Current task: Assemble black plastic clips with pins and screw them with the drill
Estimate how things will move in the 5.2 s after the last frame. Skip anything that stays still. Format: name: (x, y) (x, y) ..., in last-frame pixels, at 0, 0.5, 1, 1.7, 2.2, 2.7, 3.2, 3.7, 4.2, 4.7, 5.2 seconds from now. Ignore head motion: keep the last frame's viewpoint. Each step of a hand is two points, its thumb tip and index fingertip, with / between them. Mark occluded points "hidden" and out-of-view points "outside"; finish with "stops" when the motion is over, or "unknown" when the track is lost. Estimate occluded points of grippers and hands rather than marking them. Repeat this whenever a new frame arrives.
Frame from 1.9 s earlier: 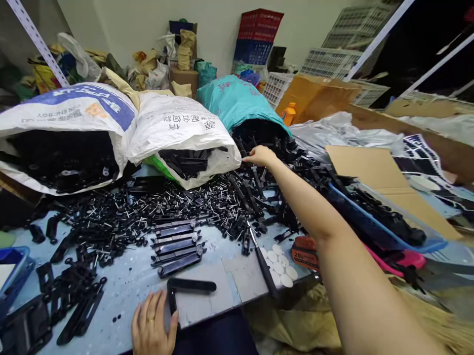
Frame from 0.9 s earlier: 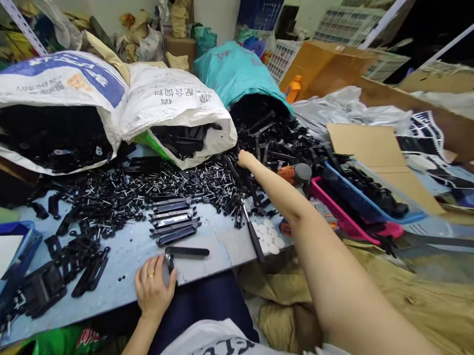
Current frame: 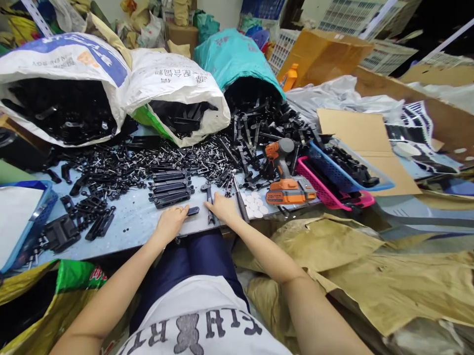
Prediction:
black hinged plastic clip: (185, 212) (179, 217) (177, 219) (190, 215) (184, 216) (185, 215) (185, 216) (188, 215) (182, 216) (182, 220) (195, 215)
black forked plastic strip: (210, 204) (203, 225) (199, 222) (213, 217) (213, 216) (213, 216) (215, 216) (219, 214) (218, 210) (220, 217) (210, 222)
left hand: (184, 216)/(188, 207) (189, 217)/(190, 210) (198, 228)/(191, 212) (203, 179)/(206, 180) (160, 209)/(158, 208) (168, 211)/(168, 209) (160, 214)/(163, 212) (203, 224)/(199, 213) (184, 231)/(180, 233) (183, 224)/(178, 231) (192, 228)/(190, 215)
right hand: (209, 201)/(217, 200) (209, 227)/(212, 220) (202, 225)/(206, 219) (214, 199)/(213, 197) (212, 184)/(207, 183) (197, 197)/(194, 191) (201, 207)/(200, 204) (206, 223)/(200, 212) (187, 226)/(179, 215) (171, 219)/(164, 216) (201, 229)/(207, 212)

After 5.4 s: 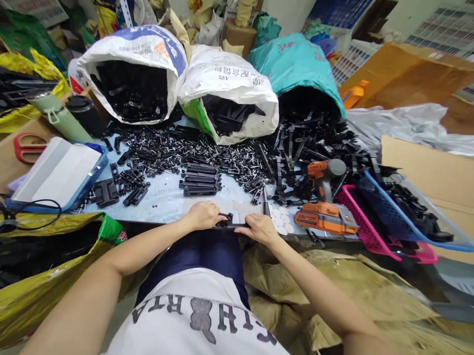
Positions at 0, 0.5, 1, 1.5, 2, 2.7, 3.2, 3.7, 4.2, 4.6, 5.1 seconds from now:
black hinged plastic clip: (224, 220) (227, 248) (198, 196) (195, 192) stops
black forked plastic strip: (236, 226) (236, 250) hidden hidden hidden hidden hidden hidden hidden hidden hidden
black plastic clip body: hidden hidden hidden hidden hidden (226, 189) (219, 210) (228, 217) (231, 203) (224, 211) (218, 206)
short black plastic lever: hidden hidden hidden hidden hidden hidden (149, 159) (186, 211) (189, 201) (201, 198) (211, 199)
left hand: (224, 221)/(214, 217) (218, 254)/(227, 221) (197, 200)/(200, 191) (198, 200)/(199, 192) (151, 156)/(146, 153) (154, 154)/(142, 153) (154, 161)/(153, 156) (186, 213)/(184, 210) (189, 202)/(185, 199) (202, 202)/(200, 202) (210, 202)/(212, 191)
right hand: (238, 232)/(249, 229) (220, 210)/(207, 203) (194, 184)/(194, 172) (208, 153)/(206, 144) (230, 130)/(231, 130) (227, 193)/(224, 188) (219, 217)/(217, 204) (230, 219)/(223, 211) (229, 200)/(228, 191) (227, 199)/(223, 192) (218, 207)/(215, 190)

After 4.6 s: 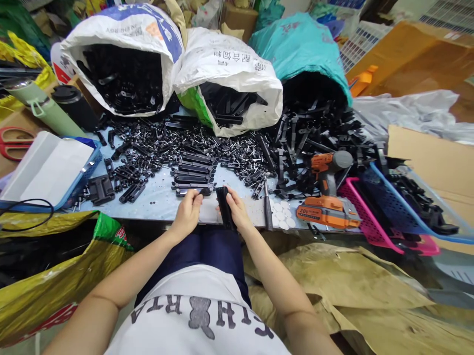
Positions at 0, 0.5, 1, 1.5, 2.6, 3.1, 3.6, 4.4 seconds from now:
black plastic clip body: (225, 206) (219, 202) (215, 213) (200, 205) (197, 210) (208, 208) (208, 208) (205, 206)
short black plastic lever: (201, 194) (211, 195) hidden hidden (180, 207) (191, 221) (191, 219) (191, 215)
black forked plastic strip: hidden hidden hidden (225, 216) (220, 216) (226, 217) (236, 215) (236, 215)
left hand: (201, 198)/(200, 199) (210, 198)/(212, 186) (210, 215)/(224, 208) (209, 208)/(212, 198) (217, 222)/(213, 209) (241, 173)/(247, 171) (242, 178)/(241, 178) (189, 194)/(188, 198)
right hand: (228, 194)/(223, 187) (218, 203)/(215, 185) (255, 155)/(260, 148) (229, 215)/(233, 210) (224, 219)/(228, 215) (228, 219)/(233, 215) (266, 172)/(264, 170) (263, 159)/(257, 151)

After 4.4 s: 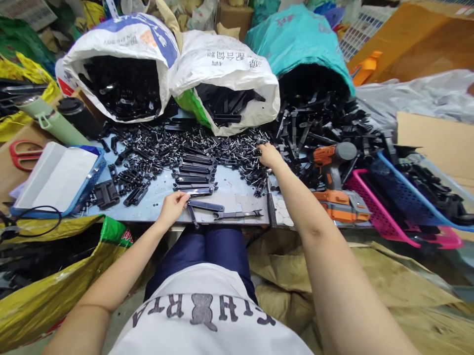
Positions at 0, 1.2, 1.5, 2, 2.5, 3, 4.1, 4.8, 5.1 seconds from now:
small black-handled hammer: (270, 201) (270, 201) (270, 201) (270, 201) (270, 201) (270, 201) (270, 201) (275, 189) (248, 211)
black forked plastic strip: (238, 215) (238, 215) (238, 215) (238, 215) (238, 215) (233, 209) (226, 209) (230, 210) (230, 210)
left hand: (189, 195)/(189, 199) (190, 203)/(191, 202) (190, 205)/(190, 202) (190, 205)/(190, 202) (191, 205)/(191, 202) (216, 216)/(215, 203) (207, 221)/(211, 204) (208, 217)/(213, 206) (207, 217)/(213, 206)
right hand: (262, 156)/(256, 148) (230, 150)/(227, 150) (230, 158)/(227, 154) (220, 165)/(220, 163) (220, 206)/(221, 210) (219, 211)/(215, 202) (227, 216)/(230, 204) (278, 196)/(275, 207) (255, 222)/(256, 235)

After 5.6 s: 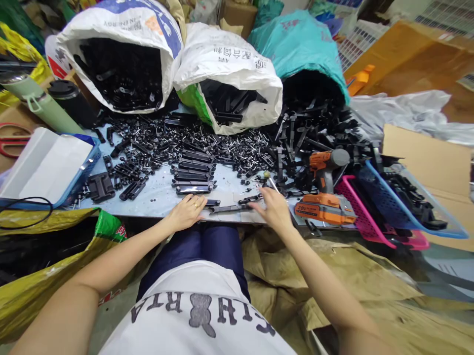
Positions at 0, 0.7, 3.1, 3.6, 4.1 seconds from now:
orange and grey cordless drill: (326, 184) (326, 184) (336, 180) (219, 132) hidden
small black-handled hammer: (273, 187) (281, 205) stops
black plastic clip body: (207, 203) (223, 259) hidden hidden hidden
black forked plastic strip: (230, 208) (241, 259) hidden hidden hidden
left hand: (203, 216)/(208, 201) (207, 269)/(224, 238) (211, 171)/(202, 159) (220, 177)/(212, 162) (220, 177)/(212, 162)
right hand: (250, 202)/(257, 194) (196, 225)/(192, 215) (306, 168)/(314, 166) (202, 141)/(206, 137) unknown

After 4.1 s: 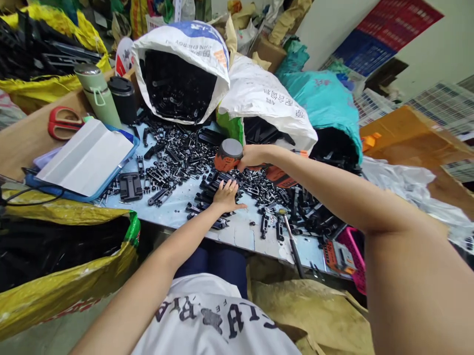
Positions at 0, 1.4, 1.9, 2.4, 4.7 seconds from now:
orange and grey cordless drill: hidden (240, 206) (271, 193) (292, 184) (333, 256)
left hand: (246, 205)/(238, 186) (242, 223)/(232, 199) (227, 237)/(227, 205) unknown

